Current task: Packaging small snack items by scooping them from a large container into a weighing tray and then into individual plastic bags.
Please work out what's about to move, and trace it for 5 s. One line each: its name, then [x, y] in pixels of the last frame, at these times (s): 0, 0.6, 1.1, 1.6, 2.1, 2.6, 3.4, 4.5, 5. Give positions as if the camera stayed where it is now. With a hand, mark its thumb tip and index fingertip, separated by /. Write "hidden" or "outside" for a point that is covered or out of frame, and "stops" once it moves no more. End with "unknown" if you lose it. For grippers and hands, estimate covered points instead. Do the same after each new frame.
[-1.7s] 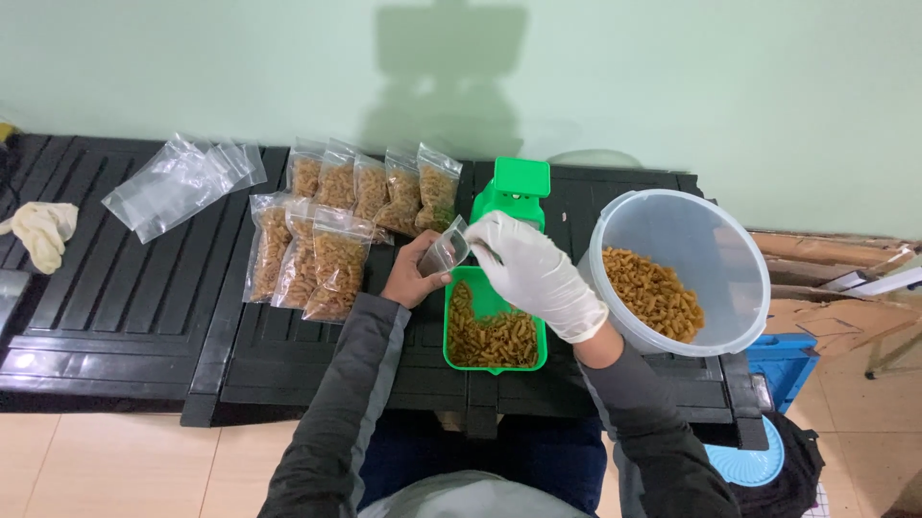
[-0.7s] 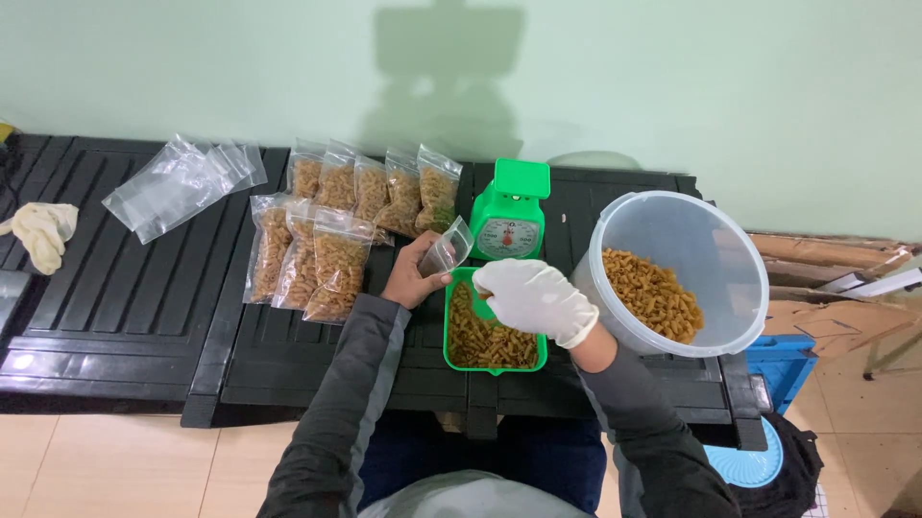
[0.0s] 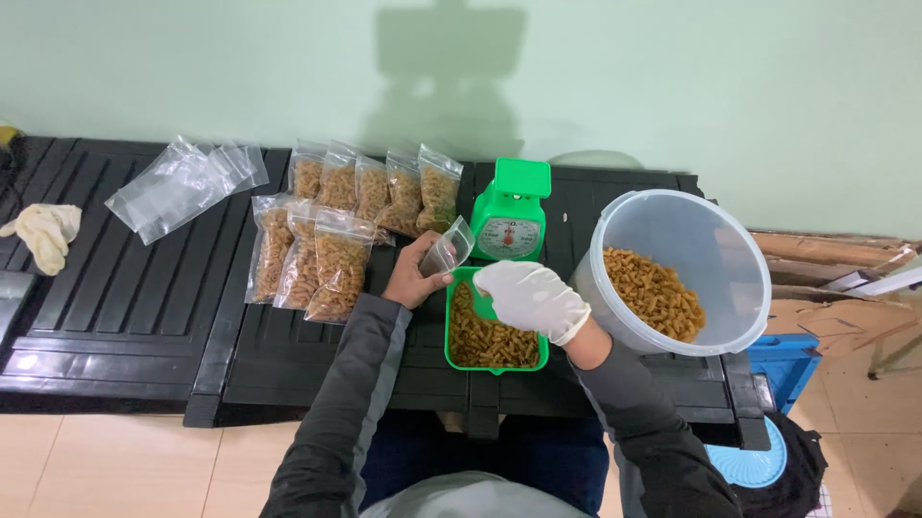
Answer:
right hand: [488, 288]/[487, 286] [472, 242]/[459, 234] [481, 312]/[483, 314] [490, 299]/[486, 298] [463, 237]/[455, 234] [486, 302]/[489, 282] [477, 288]/[481, 297] [482, 322]/[481, 298] [494, 310]/[498, 310]

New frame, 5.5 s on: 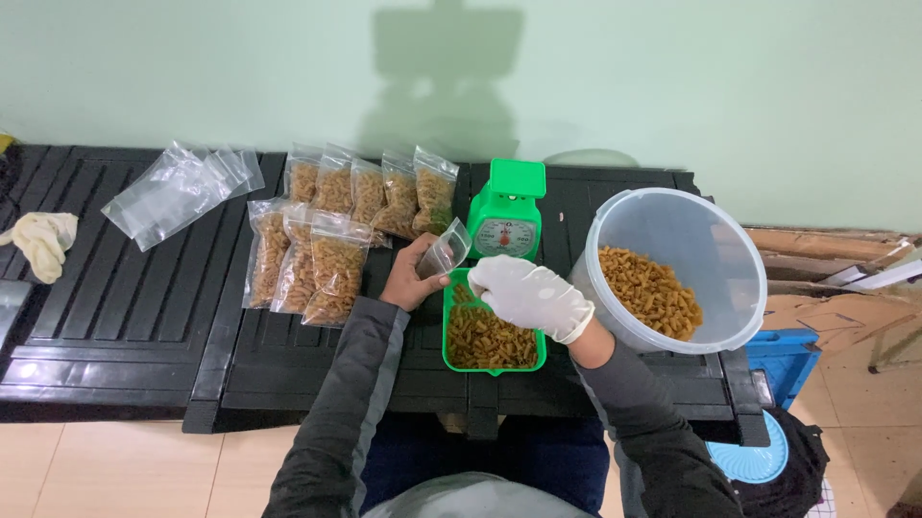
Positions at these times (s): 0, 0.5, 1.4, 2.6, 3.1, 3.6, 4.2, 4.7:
right hand: [476, 291]/[480, 298] [462, 256]/[462, 249] [492, 297]/[502, 307] [489, 323]/[491, 324] [489, 291]/[492, 294] [452, 250]/[450, 235] [461, 320]/[465, 293] [486, 308]/[481, 293]

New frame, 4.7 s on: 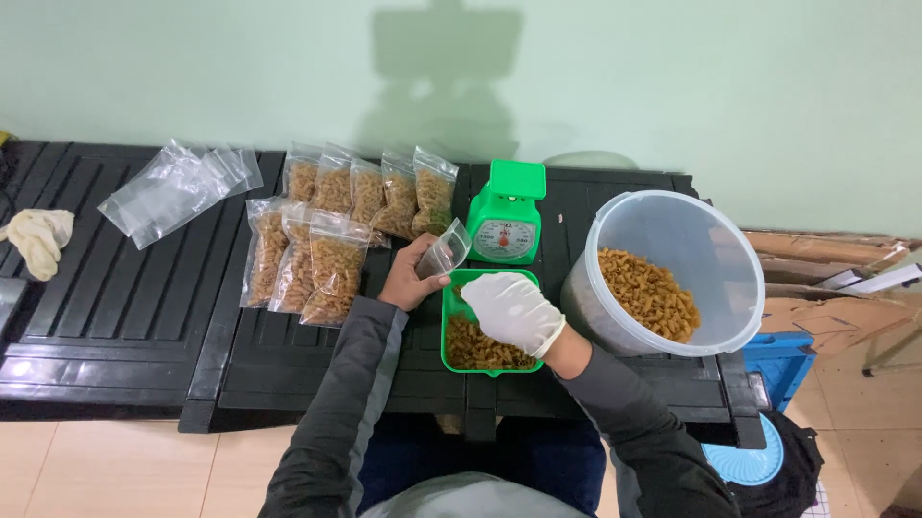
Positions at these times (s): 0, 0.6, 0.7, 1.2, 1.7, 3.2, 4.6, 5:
right hand: [487, 307]/[481, 293] [470, 295]/[458, 293] [479, 290]/[464, 289] [471, 249]/[469, 245] [489, 315]/[493, 315] [469, 255]/[476, 251] [458, 254]/[461, 248] [497, 299]/[499, 296]

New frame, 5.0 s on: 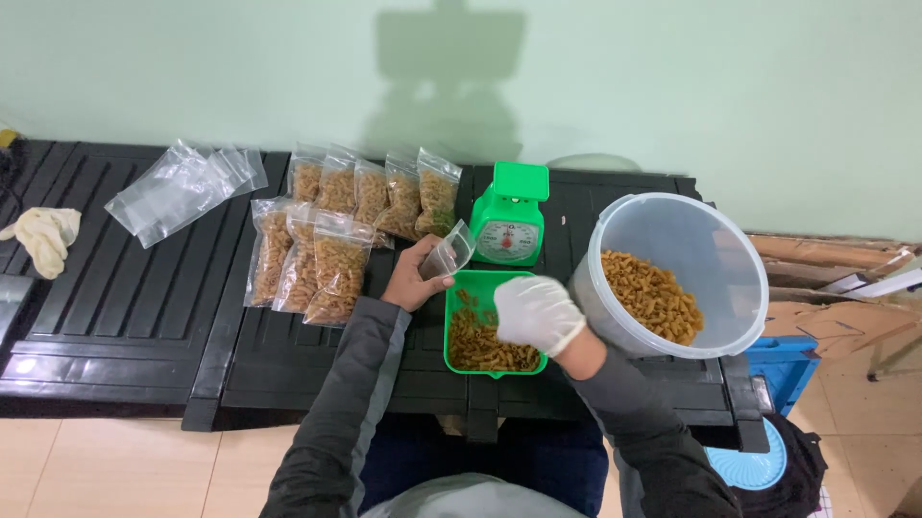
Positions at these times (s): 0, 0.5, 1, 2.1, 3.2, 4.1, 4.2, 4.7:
right hand: [499, 299]/[502, 296] [500, 299]/[511, 300] [469, 240]/[466, 233] [484, 301]/[497, 306] [489, 352]/[498, 334] [463, 250]/[459, 242] [465, 249]/[455, 237] [471, 336]/[468, 296]

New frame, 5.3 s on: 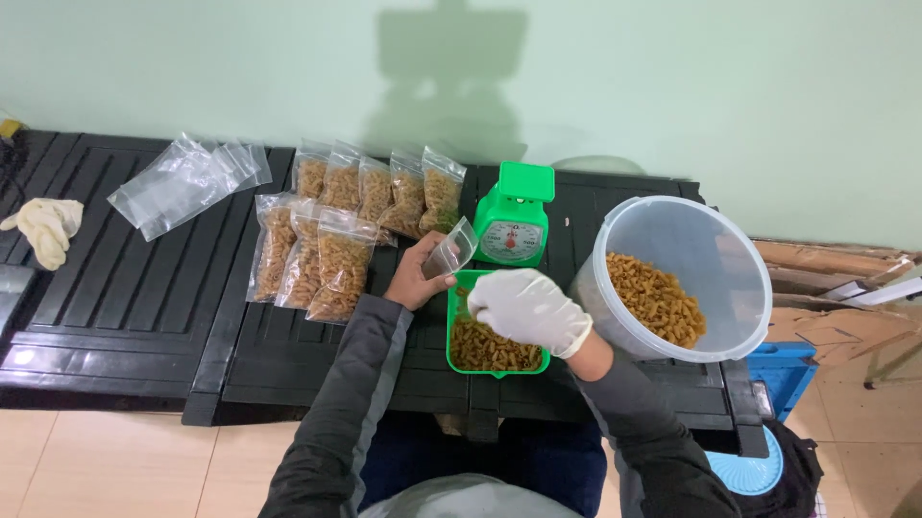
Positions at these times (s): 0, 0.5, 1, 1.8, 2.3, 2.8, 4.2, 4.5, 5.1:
right hand: [473, 315]/[476, 316] [466, 249]/[463, 242] [475, 303]/[481, 292] [477, 306]/[482, 304] [473, 254]/[469, 242] [484, 341]/[487, 329] [492, 350]/[498, 331] [489, 329]/[492, 325] [474, 255]/[476, 252]

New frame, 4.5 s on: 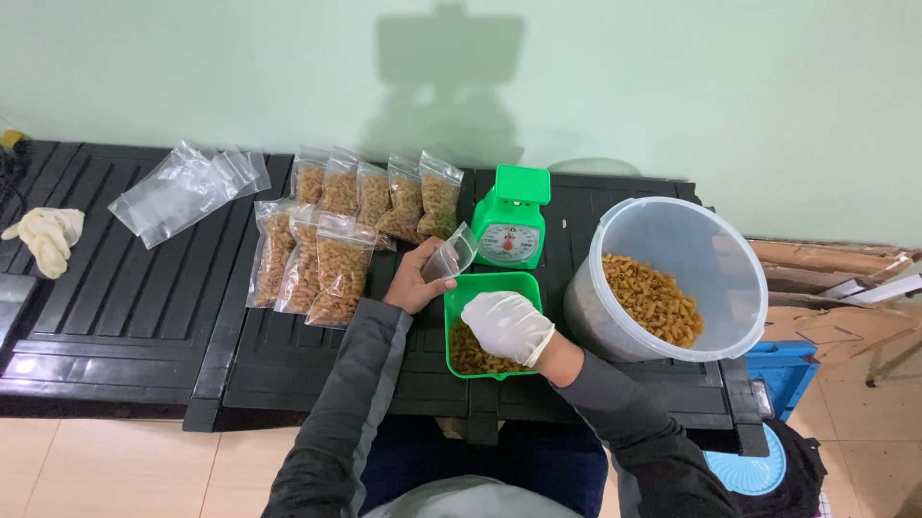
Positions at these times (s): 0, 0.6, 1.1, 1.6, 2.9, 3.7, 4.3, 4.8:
right hand: [488, 331]/[491, 326] [471, 257]/[473, 254] [490, 347]/[501, 339] [489, 306]/[496, 305] [481, 332]/[484, 329] [469, 249]/[469, 248] [483, 338]/[486, 326] [482, 325]/[477, 315]

